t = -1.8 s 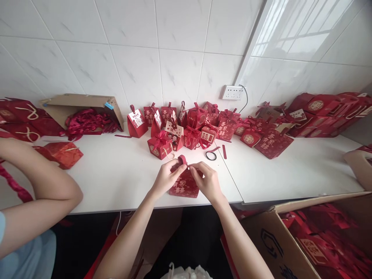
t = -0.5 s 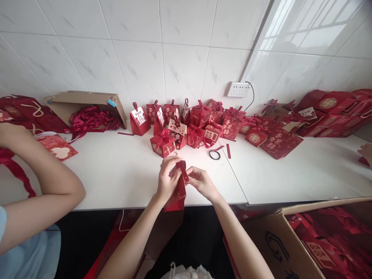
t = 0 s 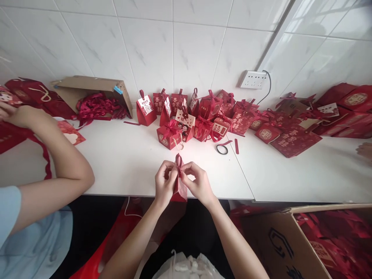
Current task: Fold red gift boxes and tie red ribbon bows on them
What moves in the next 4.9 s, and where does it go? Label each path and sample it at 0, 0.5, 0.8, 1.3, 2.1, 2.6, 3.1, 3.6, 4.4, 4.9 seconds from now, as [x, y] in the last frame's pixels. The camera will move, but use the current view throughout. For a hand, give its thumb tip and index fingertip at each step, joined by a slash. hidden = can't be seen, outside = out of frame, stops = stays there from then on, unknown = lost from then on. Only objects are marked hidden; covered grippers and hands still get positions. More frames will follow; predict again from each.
red triangular gift box with gold print: [179, 187] [180, 187] [181, 186] [180, 181] [163, 169] [185, 168] stops
dark red handle strap: [179, 162] [182, 162] [184, 161] [187, 164] [195, 173] [211, 150] [234, 167] [224, 168] [198, 127] [147, 148]
left hand: [176, 166]/[176, 172] [178, 168]/[177, 175] [179, 168]/[179, 175] [184, 179]/[181, 167] [156, 165]/[158, 155] [180, 169]/[185, 159] [149, 154]/[152, 152] [152, 156]/[151, 151] [135, 147]/[139, 143] [133, 147]/[138, 145]
right hand: [181, 174]/[180, 173] [182, 177]/[183, 174] [182, 174]/[184, 173] [188, 172]/[191, 171] [198, 166]/[200, 166] [209, 153]/[208, 157] [229, 169]/[227, 173] [220, 170]/[218, 173] [194, 131]/[194, 133] [147, 150]/[151, 150]

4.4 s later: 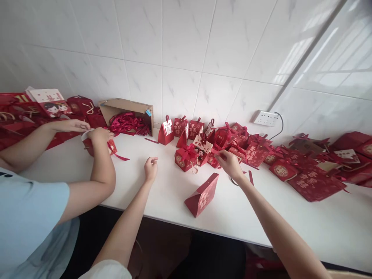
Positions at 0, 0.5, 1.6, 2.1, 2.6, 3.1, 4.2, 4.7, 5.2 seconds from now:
dark red handle strap: [217, 153] [164, 165] [252, 212] [252, 214] [251, 212] [251, 213] [252, 214] [270, 198] [274, 219]
left hand: [153, 163]/[158, 160] [152, 163]/[157, 162] [172, 174]/[167, 165] [175, 176]/[167, 165] [171, 160]/[165, 153] [173, 165]/[169, 156] [167, 154]/[165, 148] [177, 173]/[177, 162] [252, 227]/[245, 225]
right hand: [214, 157]/[213, 159] [163, 168]/[168, 168] [251, 216]/[250, 214] [251, 217]/[250, 213] [250, 217]/[249, 213] [252, 217]/[250, 214] [252, 216]/[250, 214] [271, 204]/[264, 202] [279, 222]/[264, 221]

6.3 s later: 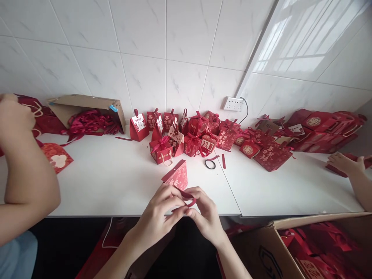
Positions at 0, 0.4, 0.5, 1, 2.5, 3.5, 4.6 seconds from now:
red triangular gift box with gold print: [177, 177] [177, 177] [176, 181] [178, 184] [194, 190] [192, 192] [131, 149]
dark red handle strap: [188, 198] [202, 195] [208, 189] [200, 187] [201, 167] [197, 171] [115, 137]
left hand: [184, 206]/[187, 209] [181, 198]/[180, 189] [174, 185]/[172, 175] [174, 178]/[174, 179] [191, 174]/[188, 177] [194, 178]/[193, 177] [120, 143]/[120, 144]
right hand: [188, 213]/[184, 204] [208, 195]/[203, 202] [213, 191]/[206, 195] [205, 186]/[198, 188] [198, 166]/[197, 170] [197, 176]/[195, 177] [204, 193]/[202, 194]

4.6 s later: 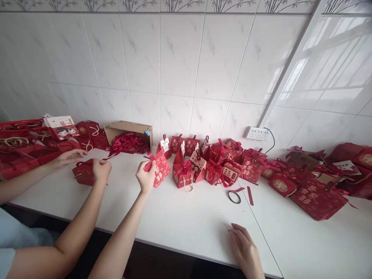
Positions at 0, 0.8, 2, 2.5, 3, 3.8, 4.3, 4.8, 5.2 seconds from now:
red triangular gift box with gold print: [159, 168] [166, 161] [168, 155] [169, 154] [168, 153] [168, 153] [170, 154] [172, 153] [172, 152]
left hand: [153, 162]/[153, 163] [166, 155]/[165, 154] [168, 149]/[168, 148] [170, 149]/[167, 147] [169, 146]/[168, 144] [169, 144]/[170, 143] [175, 142]/[171, 144] [184, 134]/[181, 132] [229, 210]/[233, 211]

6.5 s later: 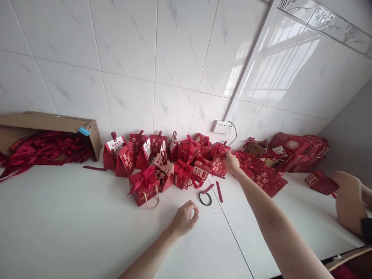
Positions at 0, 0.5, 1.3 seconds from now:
red gift box with gold characters and loop handle: [219, 163] [243, 179] outside
left hand: [196, 213]/[197, 216] [192, 205]/[192, 208] unknown
right hand: [225, 159]/[225, 155] [249, 167]/[247, 156] outside

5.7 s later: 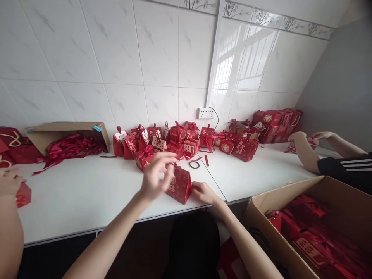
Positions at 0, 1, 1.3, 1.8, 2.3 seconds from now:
right hand: [192, 188]/[189, 188] [182, 168]/[184, 171] [182, 169]/[184, 171] [183, 171]/[186, 172] [183, 171]/[187, 173]

